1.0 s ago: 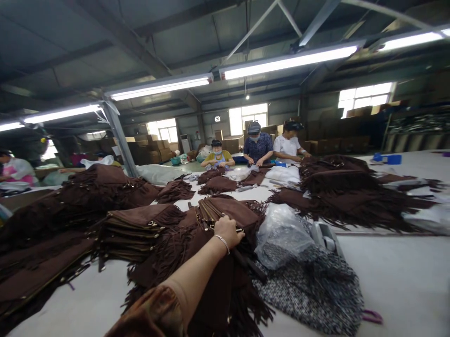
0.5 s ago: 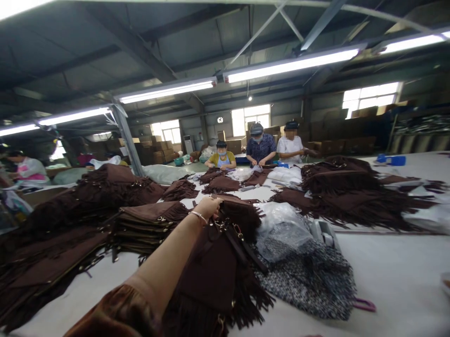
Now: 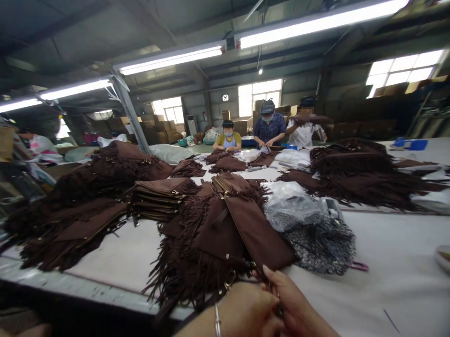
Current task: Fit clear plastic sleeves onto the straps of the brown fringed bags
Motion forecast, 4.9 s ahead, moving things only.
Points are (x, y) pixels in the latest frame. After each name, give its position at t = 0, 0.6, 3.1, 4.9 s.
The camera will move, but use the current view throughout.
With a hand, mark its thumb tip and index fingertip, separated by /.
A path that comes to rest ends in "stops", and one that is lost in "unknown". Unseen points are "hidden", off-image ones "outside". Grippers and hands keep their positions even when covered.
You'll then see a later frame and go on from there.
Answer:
brown fringed bag with wrist strap: (257, 234) (265, 249) (216, 215) hidden
right hand: (262, 263)/(261, 273) (275, 294)/(272, 298) (299, 252)/(298, 260) (405, 234)/(410, 232)

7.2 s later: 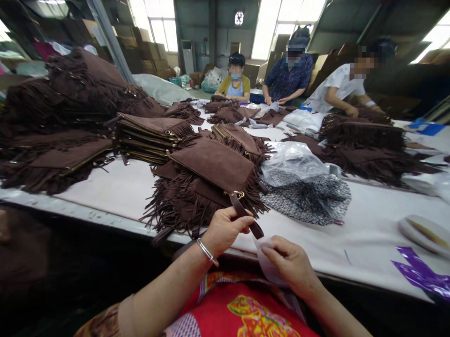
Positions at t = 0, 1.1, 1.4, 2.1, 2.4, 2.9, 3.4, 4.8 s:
long clear plastic sleeve: (271, 262) (274, 268) (274, 268) (277, 271) (277, 269) (275, 268) (276, 271) (268, 249)
left hand: (254, 220)/(253, 218) (253, 224)/(254, 223) (255, 225)/(256, 224) (266, 247)/(266, 243) (261, 239)/(265, 232) (262, 242)/(264, 239) (266, 250)/(269, 246) (248, 205)/(249, 208)
right hand: (264, 248)/(271, 262) (272, 254)/(266, 261) (269, 256)/(265, 263) (271, 257)/(271, 267) (272, 258)/(269, 265) (270, 257)/(267, 263) (266, 254)/(262, 253) (253, 200)/(252, 213)

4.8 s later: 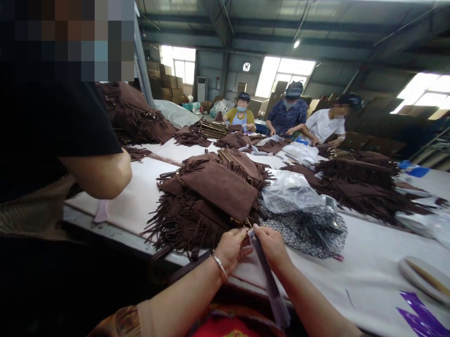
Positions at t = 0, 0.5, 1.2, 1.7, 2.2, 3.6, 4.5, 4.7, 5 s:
long clear plastic sleeve: (269, 278) (266, 277) (267, 280) (264, 281) (253, 270) (243, 261) (243, 261) (242, 259) (239, 261)
left hand: (250, 228)/(251, 232) (247, 234)/(248, 233) (243, 237)/(246, 240) (242, 234)/(245, 236) (244, 225)/(243, 225) (246, 250)/(250, 258) (247, 260)/(251, 262) (247, 259)/(250, 263) (236, 247)/(244, 261)
right hand: (255, 224)/(254, 238) (251, 226)/(250, 239) (245, 219)/(242, 213) (247, 224)/(244, 224) (249, 223)/(246, 225) (245, 214)/(246, 220) (246, 233)/(250, 239) (247, 231)/(257, 234) (250, 221)/(255, 224)

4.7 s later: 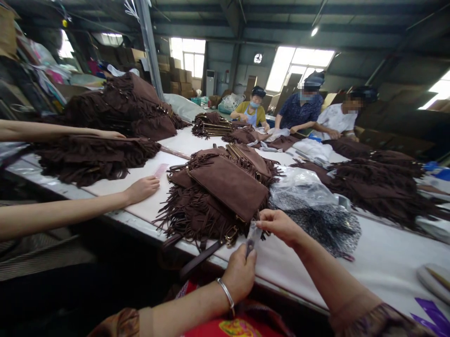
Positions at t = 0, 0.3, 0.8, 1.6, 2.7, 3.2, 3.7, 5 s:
long clear plastic sleeve: (250, 251) (246, 253) (248, 260) (241, 262) hidden hidden (247, 237) (247, 262)
left hand: (255, 251)/(257, 255) (244, 239)/(251, 253) (253, 245)/(255, 255) (246, 247)/(250, 261) unknown
right hand: (256, 224)/(265, 228) (258, 215)/(263, 219) (255, 235)/(255, 246) (262, 248)/(251, 246) (380, 209)/(372, 219) (355, 218)/(350, 225) (360, 243)/(359, 249) (248, 250)/(254, 261)

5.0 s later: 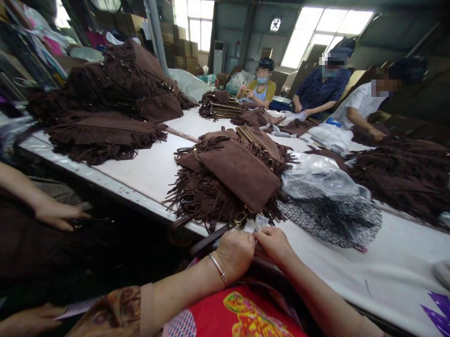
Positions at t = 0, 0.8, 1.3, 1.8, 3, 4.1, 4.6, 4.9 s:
long clear plastic sleeve: (256, 245) (252, 242) (246, 248) (247, 255) (274, 233) stops
left hand: (249, 244)/(250, 246) (256, 237)/(252, 248) (256, 232)/(256, 242) (258, 234)/(257, 249) unknown
right hand: (256, 234)/(263, 245) (261, 238)/(261, 245) (260, 232)/(258, 239) (261, 226)/(254, 231) (271, 239)/(265, 226) (289, 226)/(281, 219) unknown

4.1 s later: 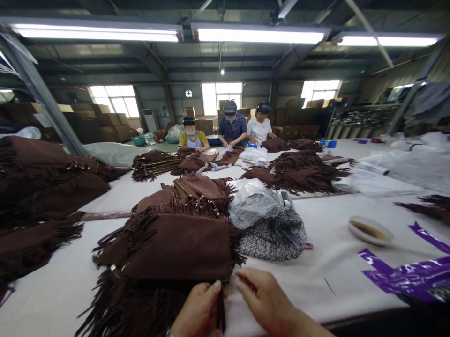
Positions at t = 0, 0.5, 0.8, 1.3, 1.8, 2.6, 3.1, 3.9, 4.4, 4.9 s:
brown fringed bag with wrist strap: (181, 247) (180, 250) (178, 251) (176, 254) (184, 254) (185, 262) (187, 258) (186, 265) stops
small clear plastic sleeve: hidden hidden hidden (245, 208) (243, 298) (238, 324) (250, 335) outside outside outside

